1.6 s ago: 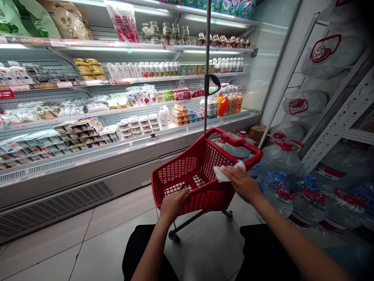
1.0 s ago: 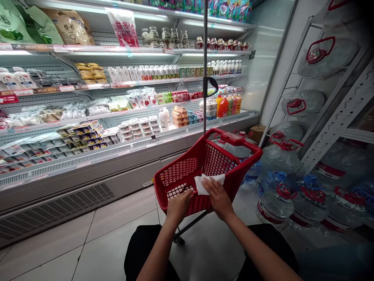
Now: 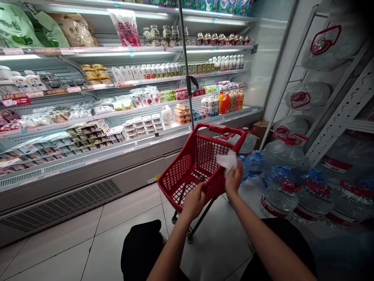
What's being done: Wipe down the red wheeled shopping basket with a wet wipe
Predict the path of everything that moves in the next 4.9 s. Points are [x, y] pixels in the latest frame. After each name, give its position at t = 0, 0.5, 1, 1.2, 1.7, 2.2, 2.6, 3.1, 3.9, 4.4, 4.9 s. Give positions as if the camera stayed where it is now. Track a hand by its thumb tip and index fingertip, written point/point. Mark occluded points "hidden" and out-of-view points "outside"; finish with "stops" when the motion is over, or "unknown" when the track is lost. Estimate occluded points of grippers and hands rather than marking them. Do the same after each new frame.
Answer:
red wheeled shopping basket: [200, 169] [201, 168] [204, 169] [204, 166] [203, 171] [208, 173] [211, 171] [210, 166] [200, 170] [203, 174] [206, 172]
white wet wipe: [227, 161] [211, 176] [224, 162] [205, 187] [223, 173] [232, 187] [238, 173] [236, 201] [231, 191] [235, 179] [241, 177]
left hand: [201, 192]/[205, 184] [201, 192]/[199, 179] [198, 199]/[195, 193] [203, 198]/[200, 196] [204, 216]/[203, 193] [218, 217]/[207, 196] [223, 215]/[219, 199] [229, 203]/[229, 182] [222, 194]/[221, 180] [199, 181]/[194, 172] [202, 187]/[205, 173]
right hand: [236, 168]/[241, 157] [213, 185]/[205, 175] [226, 172]/[218, 161] [208, 199]/[197, 187] [221, 182]/[213, 177] [235, 200]/[225, 190] [242, 180]/[235, 172] [231, 216]/[229, 201] [228, 203]/[224, 188] [236, 190]/[231, 178] [239, 186]/[234, 173]

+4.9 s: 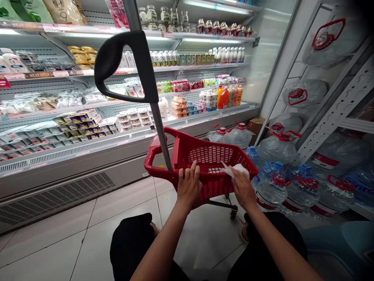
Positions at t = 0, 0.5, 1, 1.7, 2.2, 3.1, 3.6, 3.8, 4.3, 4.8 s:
red wheeled shopping basket: [200, 165] [201, 166] [199, 164] [193, 163] [195, 160] [192, 162] [192, 163] [192, 162] [195, 164] [199, 165]
white wet wipe: [235, 170] [213, 173] [239, 174] [223, 192] [223, 185] [222, 187] [232, 175] [222, 167] [215, 163] [186, 165]
left hand: [196, 180]/[199, 166] [200, 182]/[206, 165] [203, 177]/[201, 164] [203, 184]/[199, 171] [203, 180]/[201, 169] [209, 184]/[203, 170] [179, 172]/[180, 161] [189, 174]/[189, 163] [169, 164]/[171, 154] [178, 170]/[180, 153]
right hand: [232, 179]/[229, 166] [212, 181]/[205, 169] [238, 183]/[233, 173] [228, 202]/[218, 193] [224, 196]/[220, 184] [224, 200]/[221, 187] [235, 184]/[231, 176] [220, 175]/[217, 167] [217, 170]/[214, 162] [182, 176]/[177, 163]

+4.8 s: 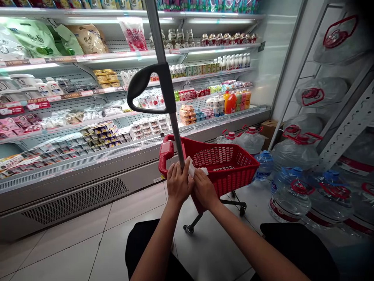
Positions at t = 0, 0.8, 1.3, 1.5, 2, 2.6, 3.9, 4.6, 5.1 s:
red wheeled shopping basket: [209, 169] [211, 168] [209, 167] [208, 167] [200, 168] [204, 169] [212, 172] [220, 175] [221, 179]
white wet wipe: [196, 170] [202, 168] [216, 170] [217, 170] [233, 177] [226, 200] [217, 188] [256, 158] [250, 171]
left hand: [189, 175]/[190, 158] [200, 180]/[201, 164] [217, 186]/[213, 170] [213, 186]/[212, 170] [214, 186]/[214, 173] [211, 184]/[207, 172] [208, 200]/[203, 187] [200, 195]/[190, 182] [210, 199]/[215, 189]
right hand: [193, 181]/[188, 168] [202, 180]/[197, 170] [216, 179]/[211, 172] [219, 179]/[215, 173] [233, 185]/[229, 182] [230, 213]/[222, 202] [223, 198]/[214, 191] [257, 172]/[251, 160] [256, 182]/[246, 170]

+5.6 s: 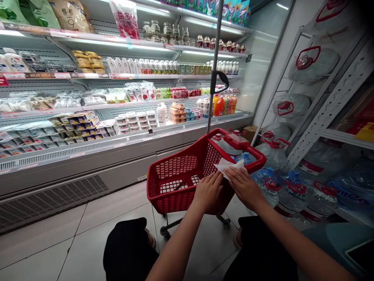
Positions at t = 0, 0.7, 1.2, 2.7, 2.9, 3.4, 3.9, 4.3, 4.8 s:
red wheeled shopping basket: [202, 176] [195, 176] [197, 173] [202, 168] [202, 167] [200, 165] [201, 166] [202, 169] [209, 171]
white wet wipe: [228, 166] [247, 158] [235, 158] [230, 157] [228, 158] [217, 164] [216, 187] [217, 166] [234, 160]
left hand: [221, 187]/[223, 174] [215, 189]/[219, 175] [204, 187]/[209, 174] [203, 194]/[207, 184] [200, 195]/[204, 181] [203, 192]/[205, 174] [197, 190]/[198, 176] [193, 196]/[197, 181] [200, 195]/[196, 183]
right hand: [231, 182]/[223, 170] [249, 174]/[240, 162] [235, 172]/[227, 161] [228, 164]/[234, 156] [225, 165]/[230, 158] [215, 169]/[217, 162] [223, 193]/[216, 195] [222, 174]/[214, 166] [246, 171]/[233, 163]

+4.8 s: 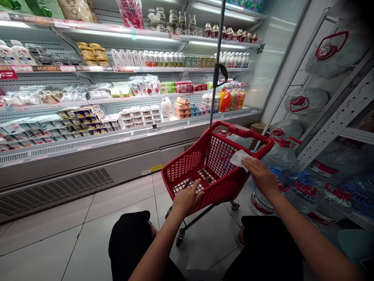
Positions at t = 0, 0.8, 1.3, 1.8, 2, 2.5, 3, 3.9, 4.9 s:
red wheeled shopping basket: [213, 169] [208, 165] [203, 162] [205, 161] [205, 162] [205, 159] [204, 162] [206, 170] [207, 175]
white wet wipe: [240, 158] [215, 164] [205, 181] [207, 187] [212, 189] [219, 184] [235, 182] [237, 191] [213, 190]
left hand: [202, 192]/[199, 180] [194, 190]/[189, 172] [204, 204]/[199, 177] [200, 196]/[195, 177] [208, 199]/[202, 179] [209, 200]/[208, 183] [202, 198]/[200, 181] [199, 180]/[200, 167] [193, 178]/[188, 161]
right hand: [252, 170]/[239, 161] [224, 173]/[216, 164] [209, 190]/[201, 182] [209, 199]/[202, 188] [217, 207]/[211, 194] [220, 198]/[215, 185] [239, 194]/[238, 181] [238, 201]/[233, 189] [223, 202]/[214, 186]

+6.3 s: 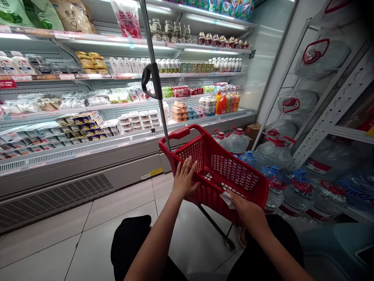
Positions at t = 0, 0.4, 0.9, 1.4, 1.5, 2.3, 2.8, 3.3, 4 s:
red wheeled shopping basket: [213, 175] [209, 169] [204, 166] [201, 164] [201, 164] [197, 162] [197, 170] [204, 170] [216, 172]
white wet wipe: [227, 198] [215, 190] [231, 197] [239, 182] [230, 186] [214, 190] [202, 211] [207, 181] [239, 169]
left hand: [198, 182]/[197, 161] [207, 193]/[211, 174] [208, 191]/[209, 176] [204, 182]/[202, 169] [209, 187]/[205, 174] [204, 188]/[198, 176] [183, 190]/[179, 175] [182, 176]/[173, 164] [194, 186]/[186, 171]
right hand: [238, 203]/[228, 191] [226, 199]/[214, 186] [237, 208]/[226, 195] [243, 192]/[234, 180] [231, 197]/[223, 184] [209, 201]/[200, 192] [208, 213]/[197, 209] [213, 182]/[204, 177] [245, 175]/[236, 164]

